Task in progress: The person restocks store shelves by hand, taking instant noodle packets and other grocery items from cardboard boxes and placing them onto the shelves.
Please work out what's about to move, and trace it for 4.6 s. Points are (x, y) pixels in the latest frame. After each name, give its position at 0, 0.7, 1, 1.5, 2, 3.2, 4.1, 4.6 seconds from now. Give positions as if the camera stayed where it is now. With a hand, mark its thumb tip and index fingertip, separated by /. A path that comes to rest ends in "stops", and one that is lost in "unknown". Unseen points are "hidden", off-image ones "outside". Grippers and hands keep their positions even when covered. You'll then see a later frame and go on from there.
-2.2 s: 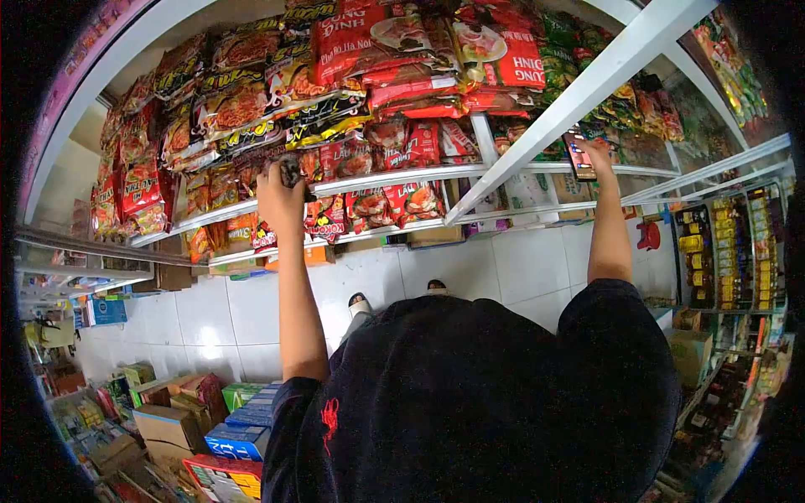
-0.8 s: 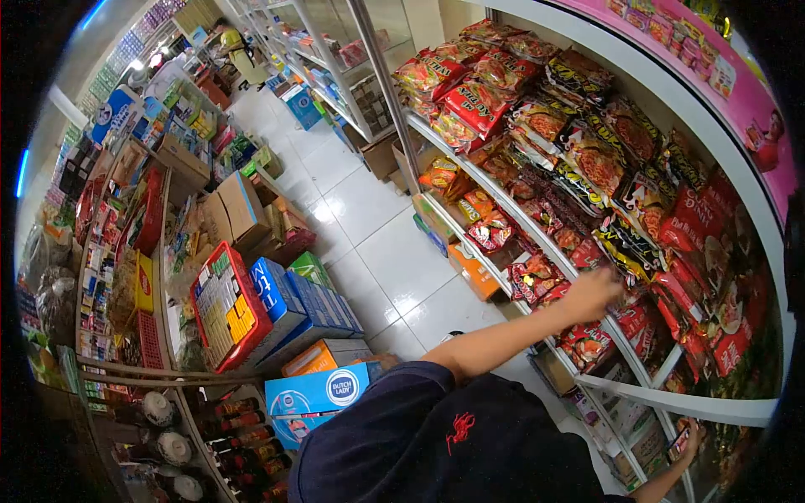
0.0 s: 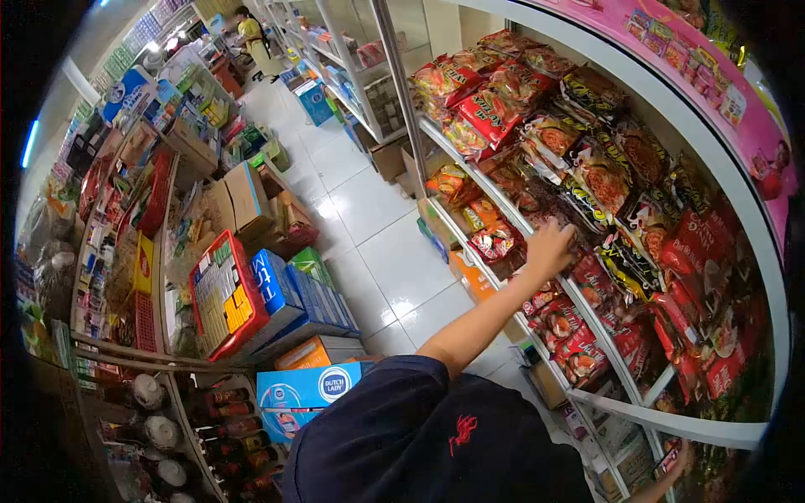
dark multicolored cleaning rag: (562, 231) (586, 265) (589, 278) (609, 312) (594, 287) (632, 333) (642, 350) (620, 342)
left hand: (572, 257)/(575, 239) (578, 285)/(591, 271) (588, 288)/(592, 272) (598, 315)/(609, 298) (589, 299)/(599, 278) (577, 301)/(582, 254) stops
right hand: (683, 450)/(687, 455) (592, 412)/(595, 410) (621, 431)/(634, 427) (681, 461)/(679, 461) (685, 456)/(678, 459) (626, 344)/(638, 327) (639, 361)/(647, 345) (621, 352)/(629, 338)

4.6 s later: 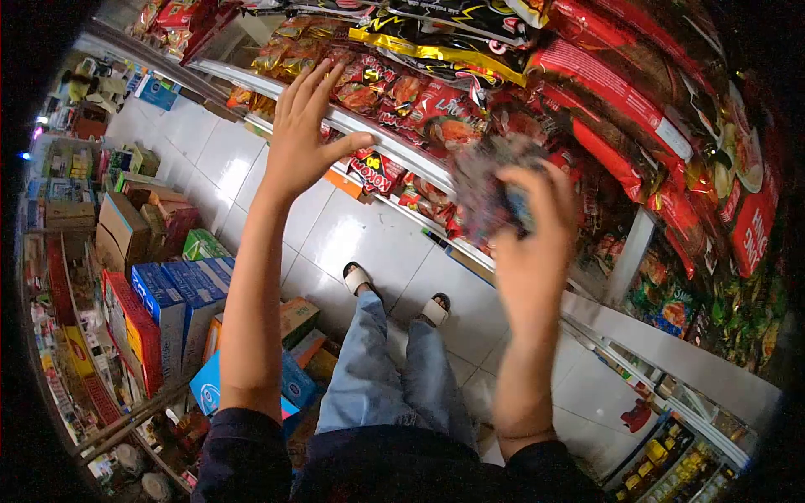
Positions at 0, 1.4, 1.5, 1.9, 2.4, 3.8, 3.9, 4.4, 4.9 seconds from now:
dark multicolored cleaning rag: (496, 189) (429, 143) (390, 109) (384, 105) (419, 129) (518, 191) (560, 207) (508, 144) (508, 176)
left hand: (374, 143)/(341, 66) (422, 163)/(419, 100) (383, 127)/(376, 70) (376, 116)/(376, 57) (446, 163)/(427, 89) (442, 182)/(424, 125) (444, 185)/(427, 125) (438, 188)/(423, 127) (439, 190)/(423, 128)
right hand: (510, 212)/(514, 175) (695, 381)/(695, 377) (695, 370)/(692, 363) (691, 357)/(691, 356) (633, 389)/(636, 391) (503, 203)/(521, 163) (551, 219)/(572, 185) (502, 158)/(517, 117) (497, 196)/(508, 157)

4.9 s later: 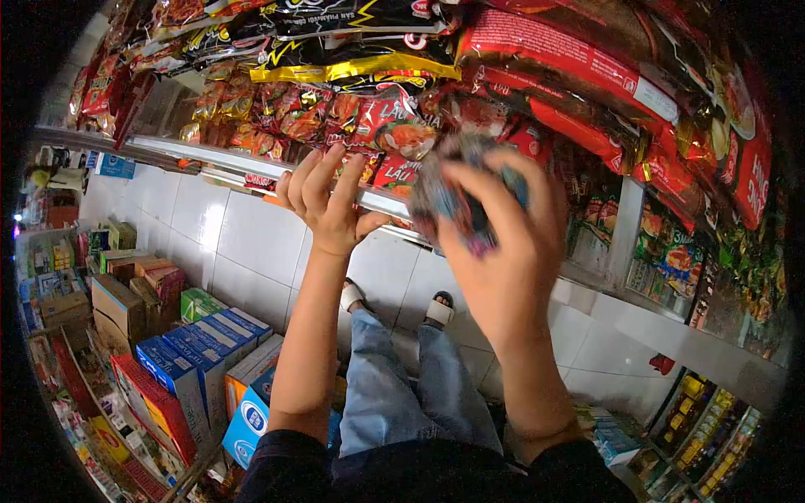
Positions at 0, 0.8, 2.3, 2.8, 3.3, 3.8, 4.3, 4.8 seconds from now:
dark multicolored cleaning rag: (465, 192) (591, 205) (500, 184) (555, 227) (564, 214) (387, 161) (324, 149) (273, 128)
left hand: (394, 221)/(361, 155) (394, 220)/(364, 157) (392, 223)/(366, 160) (393, 221)/(364, 159) (393, 217)/(359, 161) (389, 208)/(389, 149) (325, 169)/(309, 111) (284, 150)/(257, 101)
right hand: (458, 217)/(458, 172) (566, 216)/(594, 182) (498, 192)/(505, 148) (541, 242)/(564, 206) (557, 225)/(583, 192) (484, 276)/(519, 233) (504, 330)/(525, 288) (574, 373)/(578, 356)

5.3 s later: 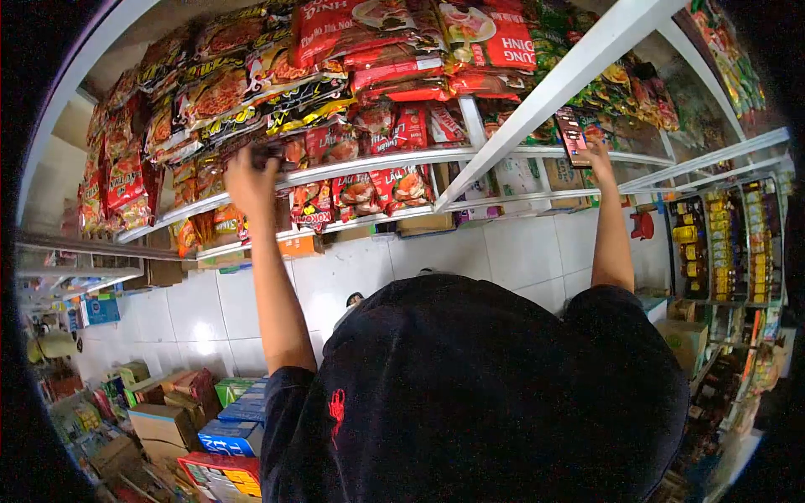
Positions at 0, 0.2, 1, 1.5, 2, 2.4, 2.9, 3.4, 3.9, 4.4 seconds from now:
dark multicolored cleaning rag: (264, 156) (263, 153) (279, 154) (302, 150) (327, 141) (332, 143) (377, 134) (415, 133) (351, 139) (349, 143)
left hand: (272, 160)/(252, 147) (275, 156)/(259, 149) (291, 156)/(276, 145) (311, 154)/(293, 139) (337, 149)/(318, 134) (341, 153)/(322, 136) (389, 147)/(382, 128) (425, 149)/(417, 130) (368, 151)/(348, 133) (355, 154)/(339, 135)
right hand: (579, 148)/(588, 135) (583, 146)/(587, 135) (421, 146)/(425, 123) (423, 143)/(426, 124) (431, 141)/(425, 129) (486, 206)/(476, 201) (609, 152)/(609, 151) (583, 114)/(590, 111) (569, 119)/(582, 120) (591, 147)/(595, 139)

